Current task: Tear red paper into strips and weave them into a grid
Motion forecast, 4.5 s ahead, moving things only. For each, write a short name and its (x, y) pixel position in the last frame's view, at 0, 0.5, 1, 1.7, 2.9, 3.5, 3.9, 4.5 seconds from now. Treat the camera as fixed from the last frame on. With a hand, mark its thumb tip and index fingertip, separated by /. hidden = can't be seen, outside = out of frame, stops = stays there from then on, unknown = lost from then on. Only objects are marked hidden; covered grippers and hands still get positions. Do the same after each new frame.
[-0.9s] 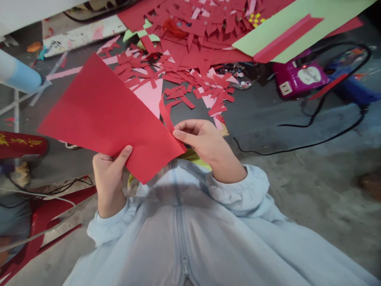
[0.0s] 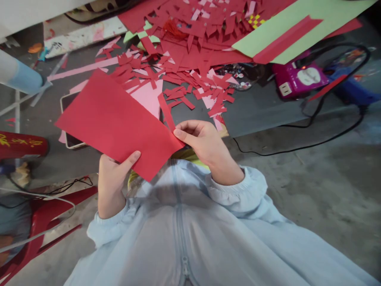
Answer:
red paper sheet: (118, 123) (106, 118) (114, 107) (96, 101) (102, 107) (138, 129) stops
narrow red paper strip: (167, 113) (165, 113) (168, 110) (169, 109) (188, 110) (184, 111) (173, 133) (163, 162)
left hand: (138, 152)/(128, 146) (135, 150)/(123, 140) (141, 152)/(138, 149) (139, 150)/(134, 154) (136, 149)/(132, 153) (119, 148)/(106, 139) (157, 154)/(162, 155) (164, 149)/(171, 153)
right hand: (172, 133)/(174, 135) (172, 134)/(174, 136) (173, 128)/(176, 132) (174, 129)/(178, 133) (181, 126)/(186, 130) (189, 137)/(188, 130) (181, 158)/(178, 159) (178, 202)/(175, 206)

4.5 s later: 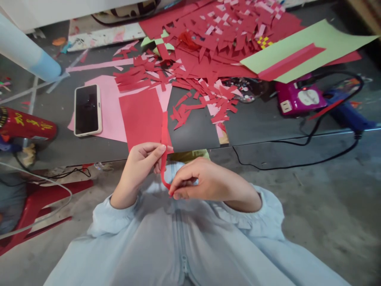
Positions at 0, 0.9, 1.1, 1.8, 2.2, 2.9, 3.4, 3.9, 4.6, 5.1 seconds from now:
narrow red paper strip: (164, 157) (178, 143) (179, 145) (180, 152) (179, 153) (173, 159) (172, 160) (173, 160) (172, 158) (177, 150)
left hand: (166, 145)/(172, 151) (170, 160)/(171, 167) (173, 161)/(174, 168) (173, 170)/(176, 179) (173, 170)/(175, 179) (179, 162)/(169, 173) (177, 162)/(165, 176) (178, 162)/(168, 176) (176, 159)/(168, 175) (179, 166)/(174, 172)
right hand: (173, 196)/(170, 200) (182, 128)/(185, 130) (181, 128)/(185, 130) (178, 133)/(178, 132) (178, 133)/(178, 136) (169, 142)/(169, 142) (168, 144)/(166, 141) (169, 144)/(168, 141) (171, 141)/(169, 139) (174, 137)/(175, 129)

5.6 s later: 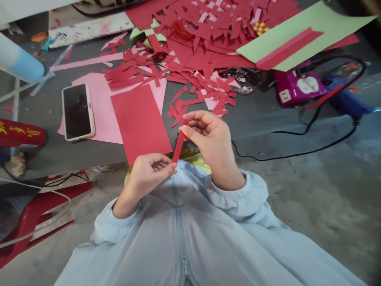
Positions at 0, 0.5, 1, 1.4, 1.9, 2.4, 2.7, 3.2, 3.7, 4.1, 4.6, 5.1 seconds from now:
narrow red paper strip: (179, 144) (177, 141) (165, 143) (154, 138) (137, 110) (111, 88) (123, 83) hidden hidden hidden hidden hidden
small bunch of red paper scraps: (181, 105) (181, 105) (181, 105) (181, 105) (181, 105) (181, 105) (181, 105) (181, 105) (181, 105) (180, 106) (183, 94) (186, 89)
left hand: (177, 165)/(173, 169) (164, 155)/(159, 161) (142, 153)/(143, 157) (133, 147)/(132, 153) (120, 148)/(124, 150) (116, 154)/(122, 155) (116, 155)/(122, 156) (143, 162)/(146, 161) (162, 157)/(160, 155) (159, 154)/(160, 154) (158, 154)/(159, 155) (153, 153)/(154, 153)
right hand: (180, 128)/(185, 119) (189, 128)/(193, 117) (186, 137)/(179, 132) (177, 130)/(168, 130) (155, 108)/(147, 108) (128, 84)/(123, 84) (139, 78)/(134, 74) (159, 94)/(155, 91) (190, 128)/(185, 130) (182, 127)/(173, 122) (187, 110)/(180, 102) (192, 108)/(180, 105)

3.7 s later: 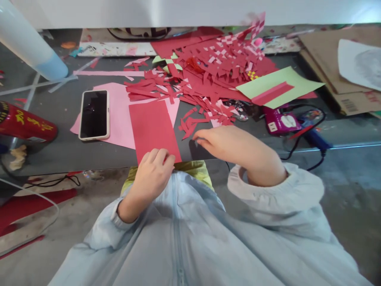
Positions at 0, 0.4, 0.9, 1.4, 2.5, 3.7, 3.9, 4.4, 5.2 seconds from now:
red paper sheet: (154, 132) (154, 132) (154, 132) (153, 129) (155, 137) (160, 131) stops
small bunch of red paper scraps: (190, 124) (190, 122) (193, 112) (198, 108) (198, 112) stops
left hand: (172, 165)/(170, 163) (170, 162)/(169, 162) (170, 161)/(170, 163) (166, 159)/(166, 160) (123, 158)/(124, 154) (145, 164)/(149, 160) (149, 173)/(156, 163) (153, 169)/(151, 151) (148, 173)/(146, 157)
right hand: (200, 141)/(194, 143) (193, 140)/(183, 134) (198, 125)/(191, 119) (203, 124)/(191, 121) (173, 147)/(170, 151) (152, 149)/(155, 153) (152, 148)/(155, 151) (153, 146)/(158, 150) (150, 148)/(156, 151)

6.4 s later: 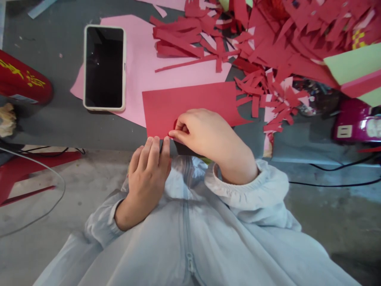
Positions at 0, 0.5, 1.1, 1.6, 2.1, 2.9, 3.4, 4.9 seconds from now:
left hand: (169, 159)/(170, 139) (177, 162)/(175, 141) (171, 159)/(167, 139) (171, 157)/(169, 138) (170, 155)/(169, 137) (180, 158)/(173, 138) (178, 155)/(181, 138) (184, 155)/(187, 134)
right hand: (172, 132)/(177, 134) (173, 130)/(177, 135) (172, 131)/(177, 133) (175, 131)/(179, 134) (185, 130)/(188, 134) (196, 130)/(199, 137) (194, 131)/(197, 136) (207, 129)/(209, 133)

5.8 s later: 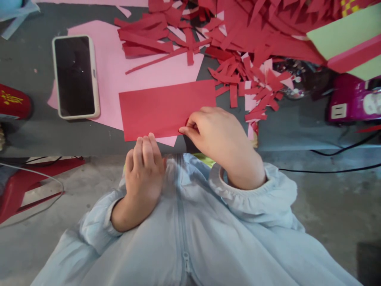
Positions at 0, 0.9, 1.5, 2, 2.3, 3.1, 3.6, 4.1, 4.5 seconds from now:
left hand: (165, 155)/(157, 133) (184, 153)/(179, 135) (183, 152)/(180, 132) (175, 153)/(167, 135) (175, 154)/(163, 134) (176, 155)/(172, 137) (169, 156)/(163, 133) (156, 156)/(144, 133) (176, 155)/(166, 135)
right hand: (183, 127)/(188, 131) (193, 128)/(196, 132) (197, 127)/(202, 131) (181, 130)/(186, 132) stops

